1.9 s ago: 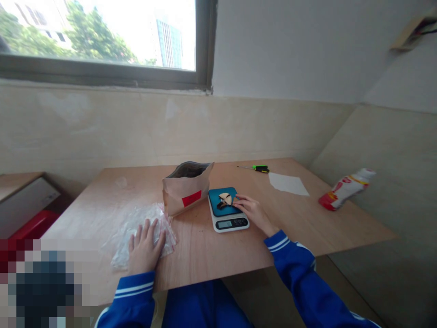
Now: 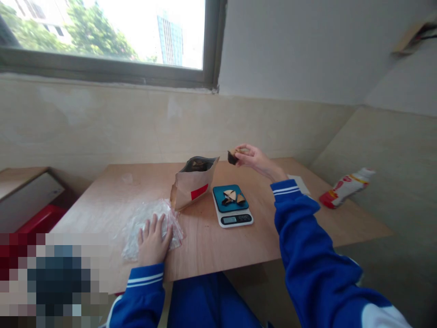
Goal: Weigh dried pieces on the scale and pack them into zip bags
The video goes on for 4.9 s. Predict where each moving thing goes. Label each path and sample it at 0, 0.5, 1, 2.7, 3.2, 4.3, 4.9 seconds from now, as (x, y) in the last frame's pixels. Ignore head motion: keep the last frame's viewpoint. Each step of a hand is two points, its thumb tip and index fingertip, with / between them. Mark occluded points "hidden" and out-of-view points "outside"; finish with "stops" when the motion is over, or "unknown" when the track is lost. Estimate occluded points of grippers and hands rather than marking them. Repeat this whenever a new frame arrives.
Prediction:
dark dried piece: (232, 159) (235, 189) stops
orange-brown dried piece: hidden hidden hidden hidden (201, 161) (217, 191) (217, 191)
right hand: (234, 157)/(233, 152) (233, 185)/(232, 182) (232, 153)/(223, 153) unknown

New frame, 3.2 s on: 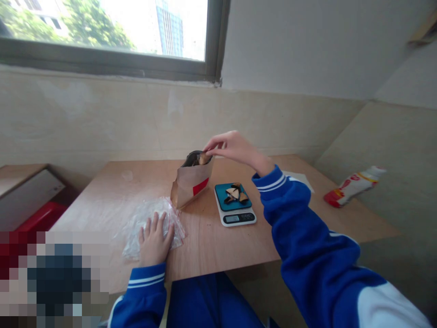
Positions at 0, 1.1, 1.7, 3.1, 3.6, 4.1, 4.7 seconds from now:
orange-brown dried piece: (203, 159) (219, 189) stops
right hand: (209, 154)/(205, 154) (223, 178)/(221, 178) (232, 178)/(227, 181) unknown

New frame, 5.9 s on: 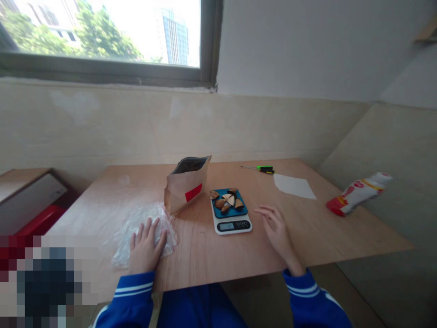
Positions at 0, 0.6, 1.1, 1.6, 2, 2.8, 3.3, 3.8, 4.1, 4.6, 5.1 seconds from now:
clear zip bag with red seal: hidden (149, 234) (197, 239) (199, 239) (205, 221) (213, 223) (210, 226) stops
left hand: (162, 233)/(157, 220) (157, 230)/(153, 217) (196, 249)/(196, 226) (188, 249)/(191, 230) (194, 229)/(190, 213) (203, 226)/(199, 213) (200, 227)/(197, 214) stops
right hand: (264, 216)/(255, 212) (274, 236)/(268, 232) (219, 240)/(210, 236) (227, 234)/(222, 235) (235, 205)/(232, 192) (229, 201)/(226, 190) (223, 204)/(222, 201) (222, 213)/(217, 204) (224, 210)/(217, 207) (229, 198)/(229, 195) (226, 199)/(226, 187)

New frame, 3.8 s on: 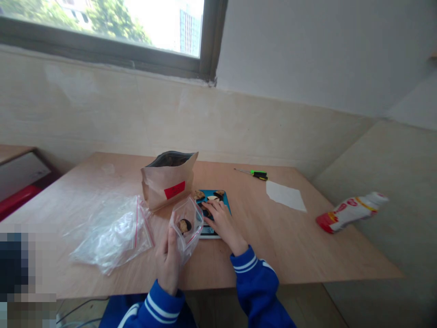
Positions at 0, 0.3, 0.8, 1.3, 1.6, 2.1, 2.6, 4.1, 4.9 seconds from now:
clear zip bag with red seal: (186, 227) (185, 228) (186, 229) (185, 230) (185, 231) (187, 232) (187, 235) (202, 260) (203, 269)
right hand: (204, 215)/(200, 204) (206, 212)/(199, 208) (210, 200)/(211, 197) (211, 200)/(213, 188) (215, 201)/(213, 195) (212, 195)/(212, 189) (199, 197)/(194, 193) (234, 238)/(229, 237) (243, 247)/(239, 246)

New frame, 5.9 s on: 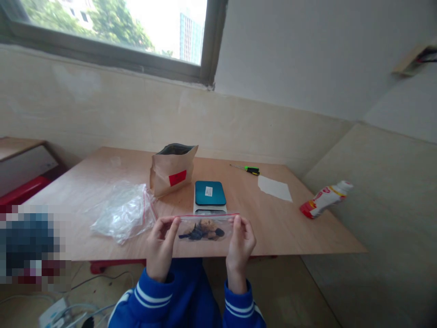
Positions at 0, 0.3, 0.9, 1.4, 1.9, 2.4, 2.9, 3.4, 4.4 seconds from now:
clear zip bag with red seal: (203, 232) (201, 228) (201, 233) (195, 236) (201, 238) (197, 234) (194, 237) (195, 240) (196, 241)
left hand: (179, 221)/(177, 222) (175, 216)/(174, 216) (177, 218)/(177, 221) (167, 219)/(172, 222) (183, 224)/(183, 222) (180, 223)/(179, 224) (180, 229)/(178, 227) (183, 228)/(183, 227) (188, 233)/(187, 232)
right hand: (238, 218)/(232, 220) (237, 216)/(228, 221) (237, 218)/(231, 224) (227, 220)/(222, 223) (233, 222)/(226, 223) (226, 222)/(223, 221) (217, 224)/(216, 225) (213, 230)/(213, 227) (212, 233)/(211, 234)

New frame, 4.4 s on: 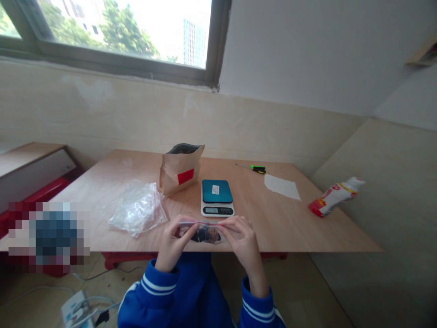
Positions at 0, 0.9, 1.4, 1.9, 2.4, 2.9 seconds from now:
right hand: (220, 226)/(219, 227) (220, 223)/(218, 231) (209, 225)/(210, 228) (213, 223)/(209, 229) (215, 223)/(212, 228) (211, 222)/(208, 231)

